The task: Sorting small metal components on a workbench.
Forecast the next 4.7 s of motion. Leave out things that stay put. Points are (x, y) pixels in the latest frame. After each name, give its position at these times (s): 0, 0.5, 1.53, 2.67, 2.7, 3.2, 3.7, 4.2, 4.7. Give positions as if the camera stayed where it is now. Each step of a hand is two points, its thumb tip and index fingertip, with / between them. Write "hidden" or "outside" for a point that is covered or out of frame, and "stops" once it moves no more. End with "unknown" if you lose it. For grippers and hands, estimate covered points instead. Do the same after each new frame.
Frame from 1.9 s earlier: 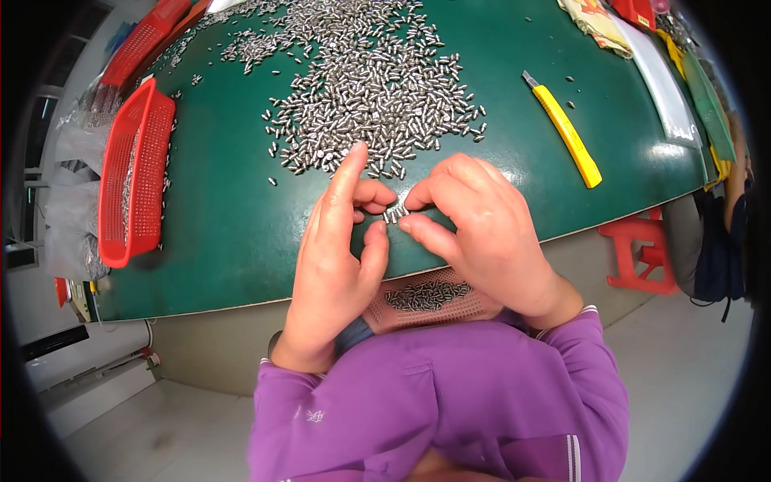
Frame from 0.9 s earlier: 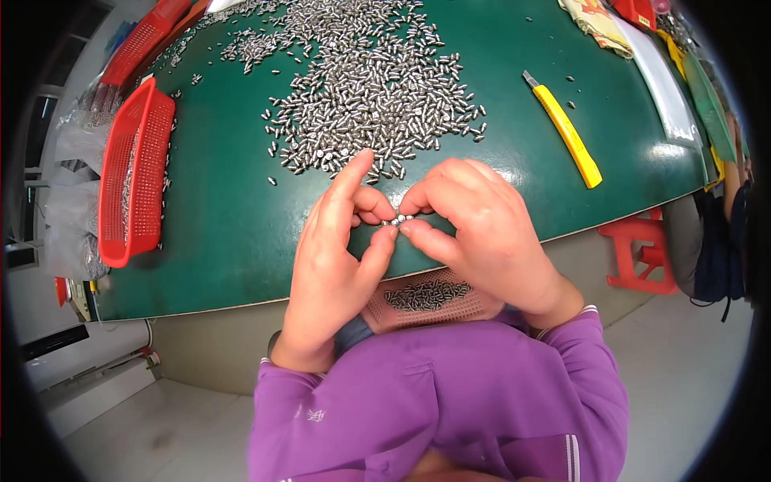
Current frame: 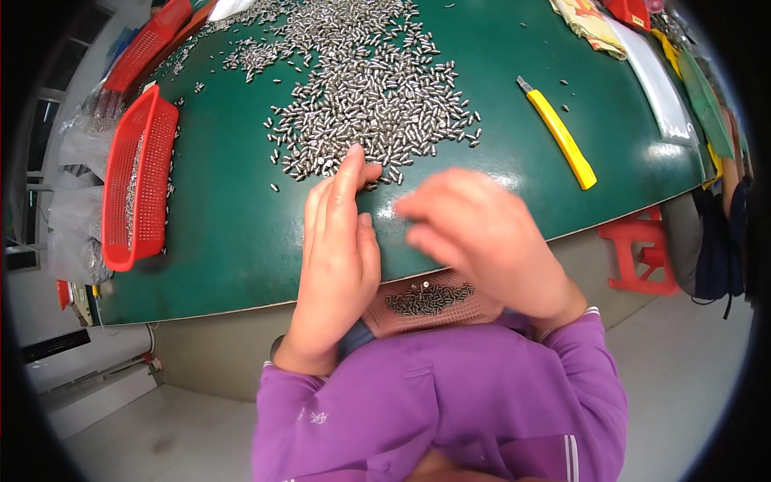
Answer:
left hand: (355, 218)/(357, 142) (375, 219)/(359, 147) (380, 224)/(363, 153) stops
right hand: (418, 244)/(408, 222) (417, 214)/(410, 199) (423, 192)/(421, 180) (417, 225)/(432, 211) (417, 224)/(432, 210) (410, 225)/(427, 212) (407, 225)/(419, 213) (408, 228)/(408, 213) (406, 233)/(402, 216)

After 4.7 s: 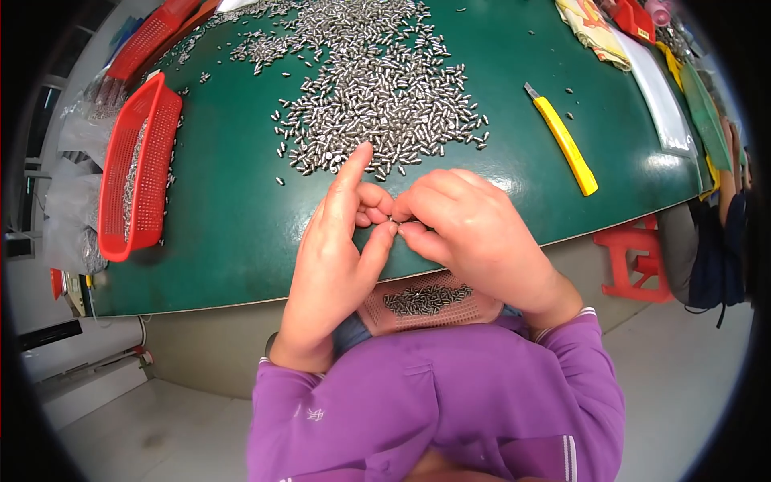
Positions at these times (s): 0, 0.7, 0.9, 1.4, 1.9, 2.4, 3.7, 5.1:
yellow utility knife: (565, 142) (565, 142) (565, 142) (537, 168) (415, 230) (403, 219) (404, 218) (405, 212)
single small metal pin: hidden (377, 210) (377, 207) (361, 203) (333, 203) (320, 202) (319, 200) (323, 206)
left hand: (386, 225)/(366, 140) (372, 215)/(342, 149) (376, 214)/(337, 147) (358, 209)/(315, 151) (328, 204)/(312, 157) (310, 202)/(321, 163) (301, 196)/(316, 181) (308, 206)/(321, 187)
right hand: (410, 233)/(407, 216) (442, 299)/(437, 281) (539, 173)/(553, 137) (542, 186)/(535, 152) (443, 247)/(419, 212) (433, 240)/(406, 206) (437, 236)/(414, 211) (435, 232)/(416, 209)

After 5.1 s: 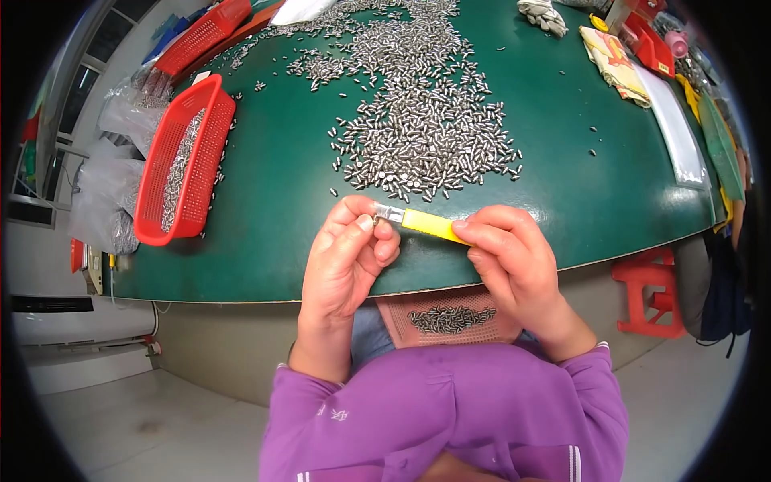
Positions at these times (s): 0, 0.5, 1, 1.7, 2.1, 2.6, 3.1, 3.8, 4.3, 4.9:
yellow utility knife: (448, 229) (445, 236) (443, 235) (472, 230) (461, 244) (445, 258) (449, 256) (443, 261) (440, 256) (487, 231)
single small metal pin: (373, 218) (370, 218) (367, 219) (386, 233) (389, 240) (397, 234) (390, 235) stops
left hand: (360, 217)/(373, 201) (357, 214)/(373, 201) (353, 215)/(366, 202) (378, 242)/(374, 232) (376, 245)/(374, 236) (389, 240)/(384, 229) (381, 238)/(381, 209) (382, 238)/(371, 200) (382, 239)/(373, 206) (381, 237)/(371, 209)
right hand: (470, 250)/(457, 227) (470, 252)/(456, 229) (467, 255)/(453, 235) (486, 252)/(478, 217) (470, 259)/(456, 224) (464, 280)/(437, 245) (463, 279)/(439, 241) (454, 287)/(430, 245) (460, 286)/(431, 244) (499, 246)/(483, 207)

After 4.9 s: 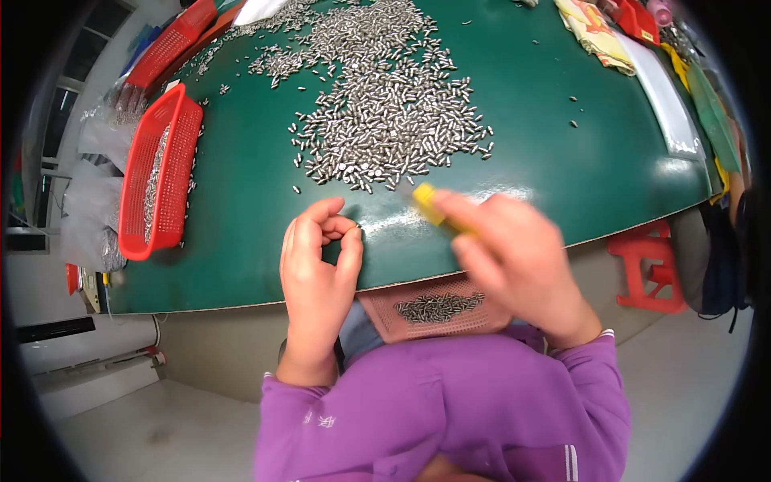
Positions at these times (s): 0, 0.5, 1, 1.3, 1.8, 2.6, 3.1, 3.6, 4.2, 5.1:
yellow utility knife: (453, 219) (556, 147) stops
bunch of small metal pins: hidden hidden (400, 203) (396, 207) (399, 213) (404, 220) (401, 225) (408, 218) stops
left hand: (351, 230)/(337, 203) (379, 206)/(375, 168) (388, 216)/(387, 167) (389, 217)/(386, 159) (394, 221)/(399, 169) (393, 229)/(395, 176) (396, 231)/(399, 181) (395, 230)/(403, 180) (393, 231)/(392, 167) (404, 233)/(400, 167)
right hand: (476, 232)/(452, 192) (500, 175)/(493, 148) (424, 211)/(423, 201) (418, 215)/(413, 198) (424, 221)/(421, 209) (430, 222)/(427, 213) (423, 233)/(426, 222) (431, 222)/(437, 216) (426, 222)/(429, 214) (437, 227)/(434, 217)

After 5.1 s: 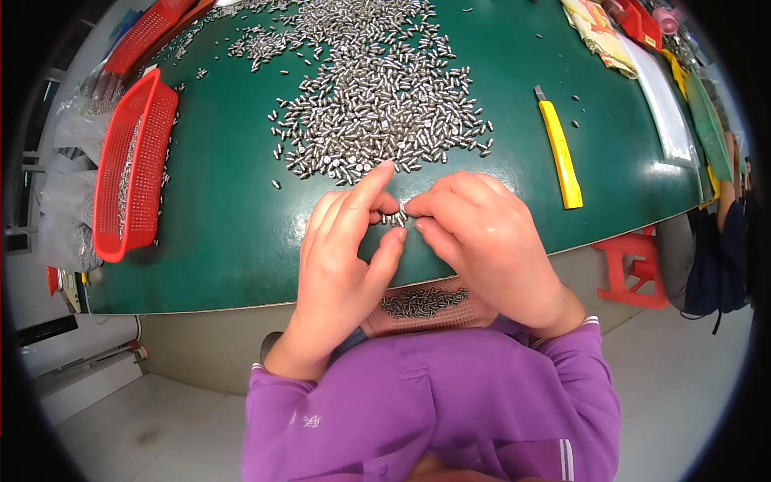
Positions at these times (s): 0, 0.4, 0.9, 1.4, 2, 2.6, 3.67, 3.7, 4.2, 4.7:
bunch of small metal pins: (395, 217) (396, 216) (395, 216) (390, 227) (392, 224) (386, 222) (388, 232) stops
left hand: (392, 231)/(391, 162) (392, 230)/(392, 164) (385, 229)/(377, 159) (379, 236)/(380, 170) (372, 226)/(373, 168) (371, 240)/(360, 165) (377, 239)/(367, 176) (378, 240)/(369, 178) (379, 240)/(370, 176) (377, 239)/(361, 165)
right hand: (429, 227)/(426, 217) (425, 216)/(410, 202) (418, 216)/(399, 195) (408, 232)/(388, 212) (405, 233)/(383, 211) (405, 227)/(383, 192) (401, 228)/(378, 187) (401, 228)/(379, 187) (406, 230)/(373, 179) (404, 234)/(379, 176)

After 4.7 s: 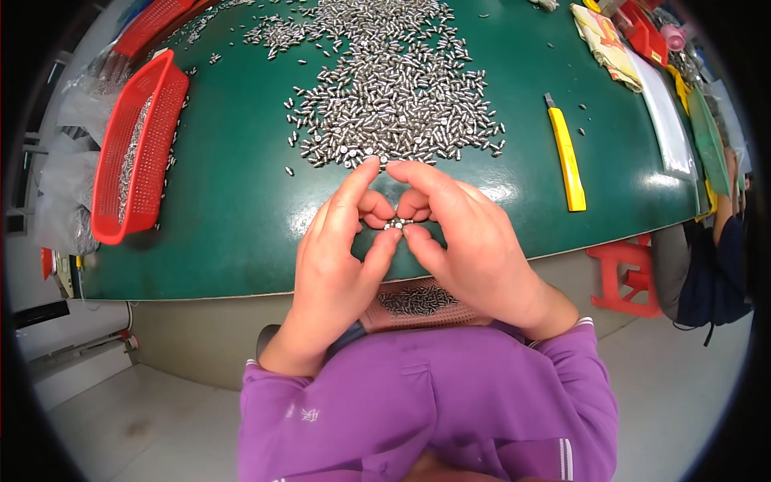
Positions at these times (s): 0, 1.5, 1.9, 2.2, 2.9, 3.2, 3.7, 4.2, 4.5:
bunch of small metal pins: hidden (403, 183) (404, 206) (408, 207) (410, 214) (407, 215) (406, 214) (404, 217) (407, 221)
left hand: (385, 233)/(375, 157) (391, 203)/(388, 135) (391, 215)/(396, 146) (391, 217)/(406, 156) (384, 215)/(410, 167) (384, 219)/(402, 166) (387, 219)/(401, 165) (385, 223)/(389, 167) (388, 224)/(394, 168)
right hand: (413, 227)/(395, 168) (427, 190)/(421, 174) (429, 210)/(426, 196) (428, 209)/(437, 201) (423, 218)/(436, 210) (421, 223)/(435, 215) stops

